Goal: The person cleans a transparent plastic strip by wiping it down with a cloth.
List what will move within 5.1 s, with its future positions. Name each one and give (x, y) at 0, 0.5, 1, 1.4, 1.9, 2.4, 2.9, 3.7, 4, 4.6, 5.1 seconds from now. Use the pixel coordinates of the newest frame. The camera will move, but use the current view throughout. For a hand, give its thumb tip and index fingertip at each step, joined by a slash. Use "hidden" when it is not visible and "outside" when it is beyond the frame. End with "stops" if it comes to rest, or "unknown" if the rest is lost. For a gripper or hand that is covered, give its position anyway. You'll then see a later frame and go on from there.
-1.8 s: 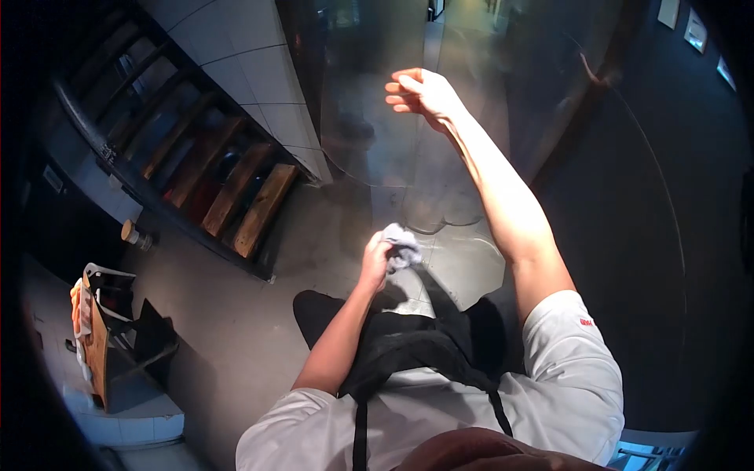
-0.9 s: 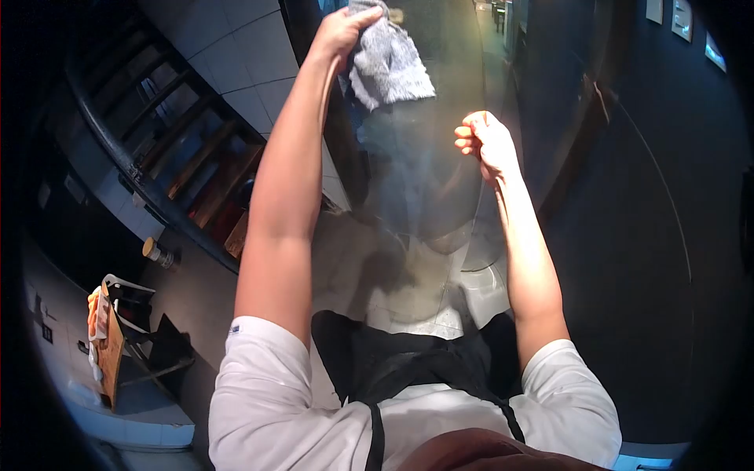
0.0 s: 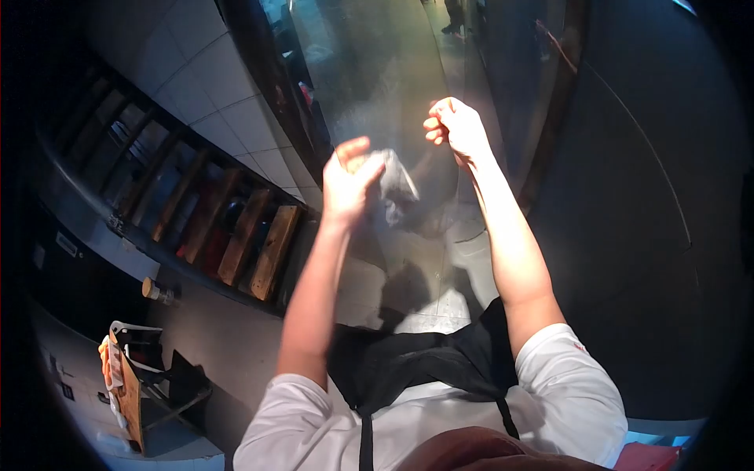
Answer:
gray cleaning cloth: (395, 186) (399, 312) (330, 77) (330, 54) (376, 183) (398, 201) (391, 178) (344, 196) (315, 63) (367, 129) (408, 247)
transparent plastic strip: (395, 118) (400, 125) (410, 135) (401, 136) (397, 136) (401, 130) (403, 131) (393, 132) (399, 134) (403, 139) (405, 140)
left hand: (379, 161)/(364, 141) (400, 282)/(399, 273) (382, 141)/(355, 99) (358, 57)/(348, 62) (378, 182)/(385, 160) (392, 172)/(395, 155) (386, 134)/(381, 131) (290, 185)/(324, 168) (252, 61)/(277, 41) (367, 104)/(372, 101) (412, 239)/(412, 227)
right hand: (438, 104)/(431, 113) (438, 103)/(432, 111) (438, 106)/(432, 113) (444, 104)/(435, 113) (450, 104)/(444, 115) (458, 103)/(450, 113) (458, 99)/(449, 112) (457, 96)/(450, 114) (461, 96)/(452, 111) (463, 95)/(454, 113) (462, 100)/(454, 117)

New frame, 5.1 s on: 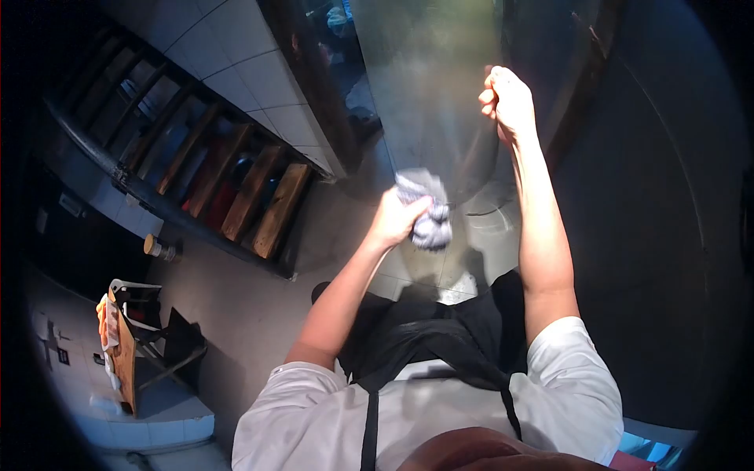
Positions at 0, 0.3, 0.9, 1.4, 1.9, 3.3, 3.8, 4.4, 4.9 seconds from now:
gray cleaning cloth: (425, 208) (396, 121) (448, 150) (426, 170) (481, 181) (339, 44) outside (338, 52) (315, 32)
transparent plastic strip: (434, 100) (431, 87) (427, 91) (431, 106) (441, 109) (381, 116) (377, 97) (377, 101) (368, 106)
left hand: (431, 201)/(432, 189) (367, 106)/(403, 100) (422, 127)/(453, 131) (392, 152)/(422, 143) (410, 139)/(426, 135) (359, 166)/(365, 143) (371, 194)/(376, 160) (367, 163)/(372, 141) (363, 181)/(369, 154)
right hand: (495, 67)/(485, 83) (495, 66)/(486, 83) (495, 68)/(485, 80) (525, 90)/(480, 94) (501, 160)/(483, 156) (360, 52)/(337, 41) outside (351, 68)/(332, 62) (345, 33)/(315, 24)

